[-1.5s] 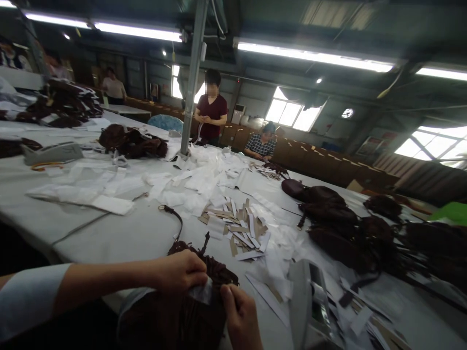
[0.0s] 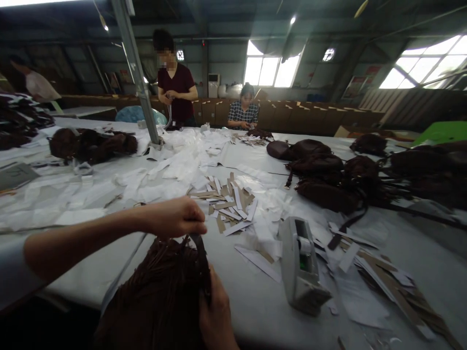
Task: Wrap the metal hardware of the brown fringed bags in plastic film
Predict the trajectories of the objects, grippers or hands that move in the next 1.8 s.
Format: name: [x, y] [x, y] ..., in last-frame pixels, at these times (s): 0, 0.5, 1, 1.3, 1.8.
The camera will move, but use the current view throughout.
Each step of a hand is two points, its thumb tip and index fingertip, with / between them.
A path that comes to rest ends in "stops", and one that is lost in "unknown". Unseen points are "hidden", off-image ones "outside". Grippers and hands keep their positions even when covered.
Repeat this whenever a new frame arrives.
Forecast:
brown fringed bag: [161, 299] [182, 298] [179, 302] [177, 304] [172, 313]
translucent plastic film strip: [128, 264] [139, 255] [152, 277] [168, 266] [168, 271]
left hand: [207, 232]/[188, 231] [201, 230]/[188, 233] [221, 262]/[203, 264] [207, 268]/[196, 267] [203, 276]/[193, 275]
right hand: [203, 285]/[206, 259] [224, 268]/[223, 256] [213, 276]/[221, 259] [215, 282]/[216, 269] [212, 284]/[210, 270]

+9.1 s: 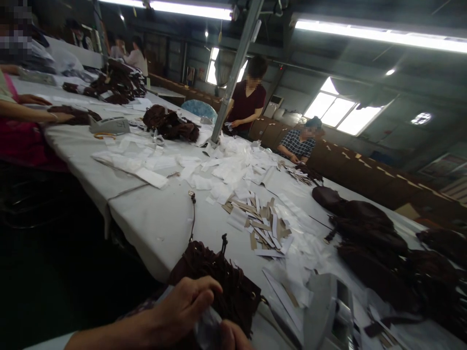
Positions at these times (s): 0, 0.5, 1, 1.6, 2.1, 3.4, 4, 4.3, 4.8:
brown fringed bag: [217, 284] [214, 286] [206, 298] [210, 289] [217, 292] [215, 286] [214, 280] [211, 289] [216, 293]
translucent plastic film strip: [207, 327] [197, 332] [208, 302] [220, 298] [210, 319] hidden [223, 296] [231, 292] [228, 285]
left hand: [214, 290]/[224, 292] [197, 316]/[191, 326] [210, 261]/[205, 274] [216, 272]/[225, 282] [222, 293]/[222, 296] [228, 314]/[229, 313] [240, 297]/[236, 297] [230, 260]/[230, 273] [228, 246]/[224, 259]

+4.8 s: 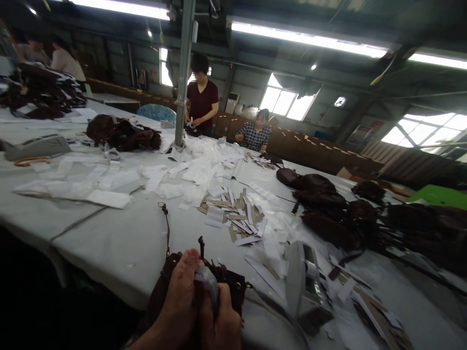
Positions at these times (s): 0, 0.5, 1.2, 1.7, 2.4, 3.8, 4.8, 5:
brown fringed bag: [197, 297] [206, 297] [199, 302] [201, 307] [194, 339] hidden hidden hidden
translucent plastic film strip: [207, 284] [201, 284] [209, 293] [212, 305] [207, 278] [162, 262] [202, 236] [202, 245]
left hand: [199, 246]/[199, 260] [195, 244]/[196, 266] [204, 258]/[201, 272] [217, 277]/[218, 289] [203, 245]/[210, 249] unknown
right hand: [206, 291]/[207, 295] [196, 293]/[200, 299] [209, 293]/[210, 299] [202, 312]/[210, 306] [209, 284]/[216, 291] [170, 256]/[196, 248] [231, 243]/[248, 238] [264, 249]/[276, 253]

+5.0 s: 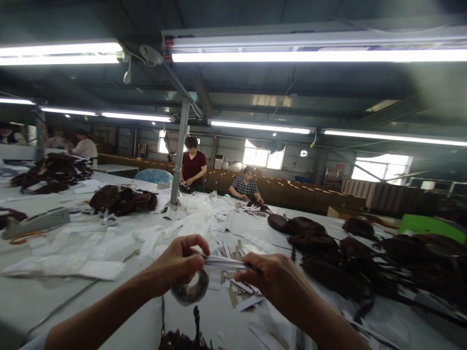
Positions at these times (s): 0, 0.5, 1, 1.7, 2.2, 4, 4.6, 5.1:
translucent plastic film strip: [198, 275] [218, 268] [224, 276] [224, 285] [227, 309] hidden [235, 326] outside
left hand: [204, 258]/[203, 255] [202, 233]/[196, 240] [236, 263]/[236, 243] [234, 303]/[231, 263] [235, 291]/[231, 273] [243, 317]/[240, 306] [235, 292]/[236, 303] [234, 335]/outside
right hand: [235, 270]/[248, 278] [218, 270]/[213, 264] [215, 289]/[219, 281] [233, 321]/[233, 283] [225, 298]/[228, 297] [228, 322]/[233, 329] [235, 326]/[238, 333] outside

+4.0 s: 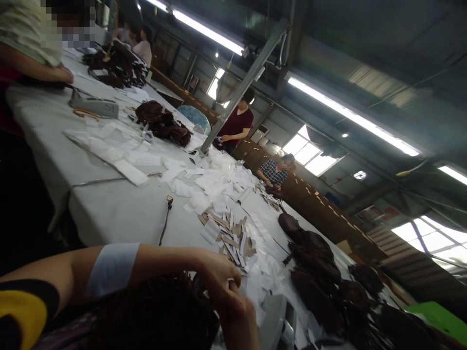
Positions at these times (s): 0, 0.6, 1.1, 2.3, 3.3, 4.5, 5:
translucent plastic film strip: hidden [222, 290] [208, 313] [206, 288] [206, 284] [208, 292] [213, 295]
small cardboard strip: hidden hidden hidden [234, 269] [255, 270] [206, 279] [204, 276]
left hand: [242, 304]/[238, 286] [236, 268]/[230, 273] [217, 296]/[206, 304] [209, 270]/[203, 284] [207, 269]/[202, 282] [207, 287]/[202, 296] [207, 285]/[205, 294]
right hand: [221, 288]/[219, 291] [221, 289]/[219, 293] [211, 312]/[208, 314] [241, 281]/[241, 266] [256, 269]/[250, 267] [204, 295]/[196, 302] [204, 304]/[206, 303]

